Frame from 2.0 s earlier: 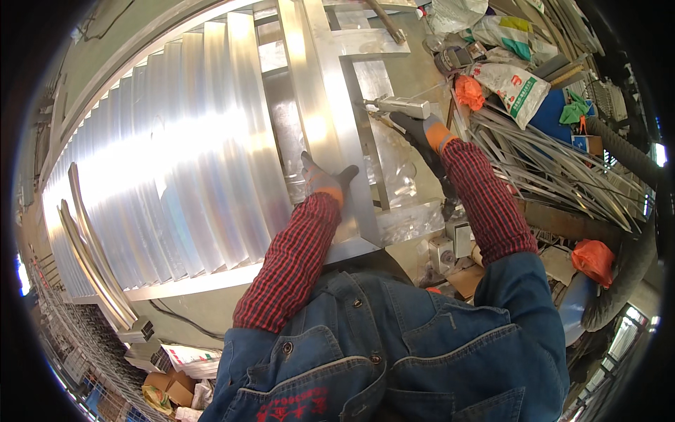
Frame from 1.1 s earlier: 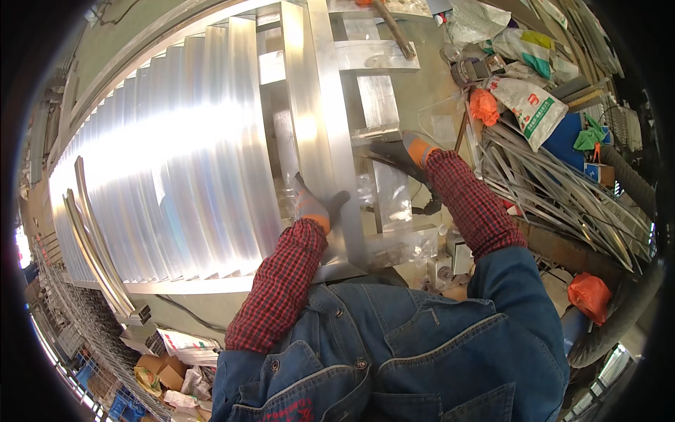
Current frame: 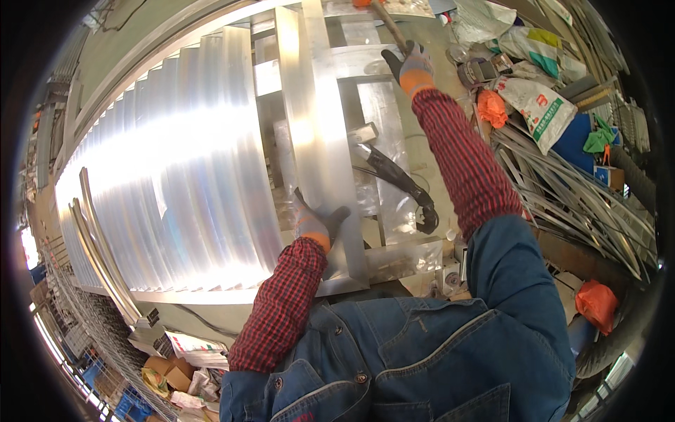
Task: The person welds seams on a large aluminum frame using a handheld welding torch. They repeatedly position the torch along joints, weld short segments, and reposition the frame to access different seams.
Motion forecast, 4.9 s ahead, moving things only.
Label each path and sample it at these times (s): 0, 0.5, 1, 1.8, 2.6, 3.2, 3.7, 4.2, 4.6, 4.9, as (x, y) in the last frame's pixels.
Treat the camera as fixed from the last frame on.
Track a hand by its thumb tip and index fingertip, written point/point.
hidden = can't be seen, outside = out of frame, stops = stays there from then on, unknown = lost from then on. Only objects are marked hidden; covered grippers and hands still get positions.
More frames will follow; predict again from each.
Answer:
handheld welding torch: (361, 136) (361, 136) (361, 136) (361, 136) (361, 136) (361, 136) (361, 136) (366, 125) (393, 127) (442, 147)
orange mallet with wooden handle: (390, 25) (393, 150) (377, 322) (373, 327) (391, 318) (396, 60) hidden hidden hidden hidden
left hand: (345, 214)/(301, 193) (348, 209)/(300, 188) (352, 198)/(300, 177) (337, 185)/(307, 170) (350, 197)/(296, 176) (339, 200)/(297, 181) (323, 198)/(299, 189) (325, 197)/(298, 189) (330, 194)/(306, 185) (330, 193)/(309, 186)
right hand: (383, 54)/(409, 46) (403, 66)/(410, 55) (423, 321)/(422, 306) (406, 330)/(410, 319) (440, 309)/(438, 296) (399, 73)/(411, 75) (412, 78)/(418, 68) (373, 159)/(382, 138) (388, 161)/(401, 150) (435, 169)/(436, 158)

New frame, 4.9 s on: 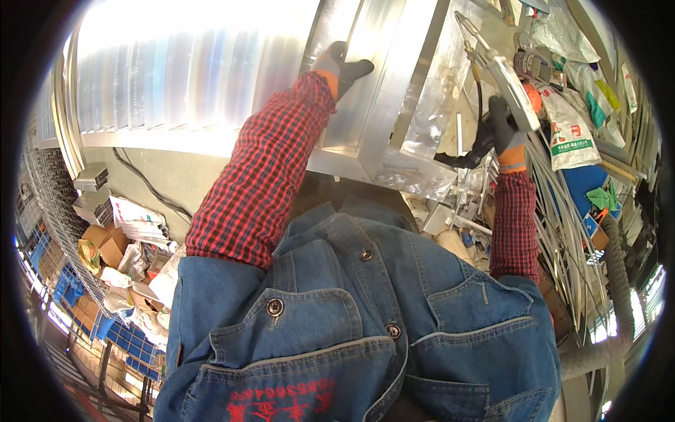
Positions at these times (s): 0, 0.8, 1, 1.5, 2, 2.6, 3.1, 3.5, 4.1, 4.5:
handheld welding torch: (510, 90) (520, 113) (510, 113) (516, 116) (523, 117) (516, 87) (480, 65) (486, 72) (516, 143) (467, 139)
left hand: (369, 66)/(342, 53) (369, 71)/(362, 70) (374, 69)/(361, 63) (392, 82)/(339, 47) (380, 66)/(341, 49) (385, 66)/(345, 47) (401, 83)/(341, 33) (404, 81)/(343, 35) (401, 78)/(333, 34) (396, 79)/(329, 37)
right hand: (491, 104)/(494, 96) (504, 129)/(503, 124) (494, 136)/(496, 120) (491, 137)/(494, 119) (497, 134)/(498, 117) (499, 94)/(497, 102) (463, 73)/(462, 75) (469, 79)/(467, 84) (496, 164)/(496, 143) (454, 163)/(443, 139)

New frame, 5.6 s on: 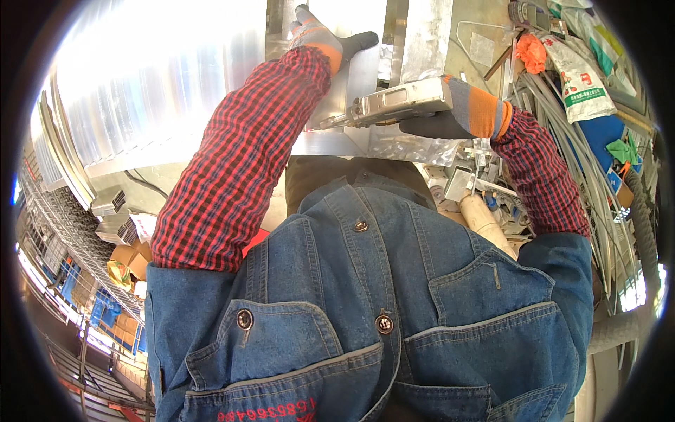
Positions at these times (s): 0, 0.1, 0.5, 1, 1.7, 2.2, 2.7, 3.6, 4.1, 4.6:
handheld welding torch: (401, 102) (401, 101) (397, 101) (395, 99) (397, 98) (397, 97) (392, 95) (422, 95) (406, 92) (398, 92)
left hand: (374, 43)/(298, 18) (374, 44)/(297, 17) (372, 42)/(298, 14) (377, 41)/(303, 12) (365, 39)/(301, 14) (360, 38)/(304, 16) (364, 35)/(309, 12) (199, 83)/(172, 98) (235, 137)/(212, 150) (246, 142)/(221, 145)
right hand: (413, 126)/(402, 109) (412, 125)/(403, 109) (414, 119)/(409, 103) (415, 120)/(407, 103) (408, 124)/(400, 108) (408, 124)/(401, 107) (411, 111)/(403, 91) (428, 121)/(409, 99) (415, 117)/(395, 97) (409, 115)/(388, 96)

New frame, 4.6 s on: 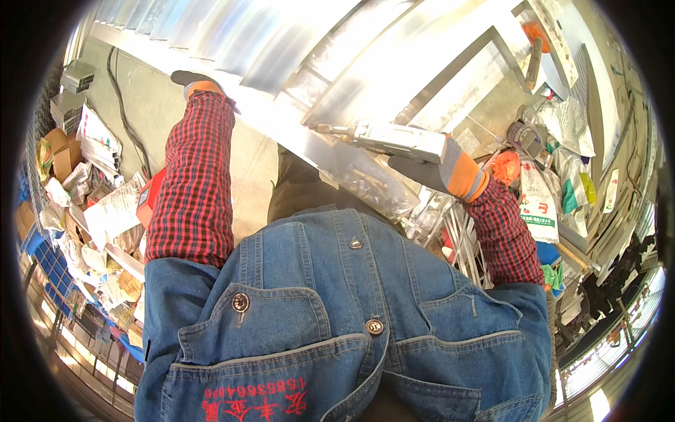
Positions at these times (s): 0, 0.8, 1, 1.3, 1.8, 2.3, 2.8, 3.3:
handheld welding torch: (401, 141) (402, 136) (404, 137) (406, 136) (403, 129) (435, 152) (376, 279) (365, 242)
right hand: (398, 164)/(390, 140) (403, 159)/(392, 135) (404, 161)/(394, 136) (406, 161)/(396, 136) (399, 154)/(390, 128) (425, 181)/(426, 150) (351, 286)/(355, 281) (341, 250)/(354, 234)

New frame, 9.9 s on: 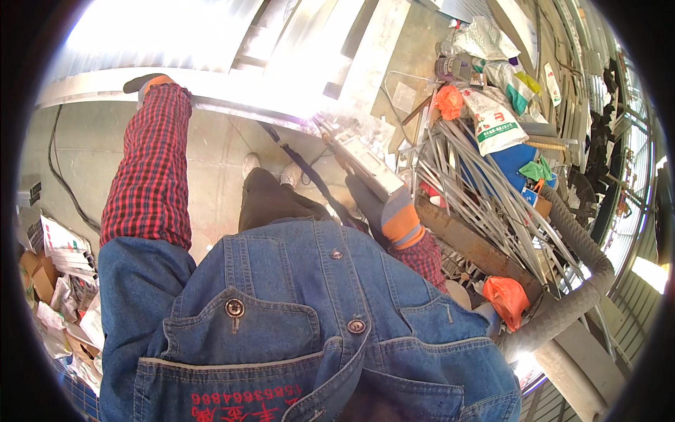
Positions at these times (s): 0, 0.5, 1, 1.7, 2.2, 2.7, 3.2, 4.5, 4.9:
handheld welding torch: (369, 165) (371, 168) (374, 175) (377, 183) (392, 190) (358, 196) (294, 157) (278, 119) (286, 101)
left hand: (174, 98)/(164, 97) (170, 97)/(160, 97) (173, 95)/(160, 94) (177, 93)/(162, 92) (178, 95)/(160, 93) (146, 82)/(171, 92) unknown
right hand: (351, 189)/(352, 164) (355, 194)/(355, 170) (359, 201)/(359, 175) (357, 198)/(360, 173) (366, 200)/(370, 183) (331, 208)/(342, 194) (253, 153)/(266, 126) (263, 137)/(282, 109) (258, 109)/(287, 81)

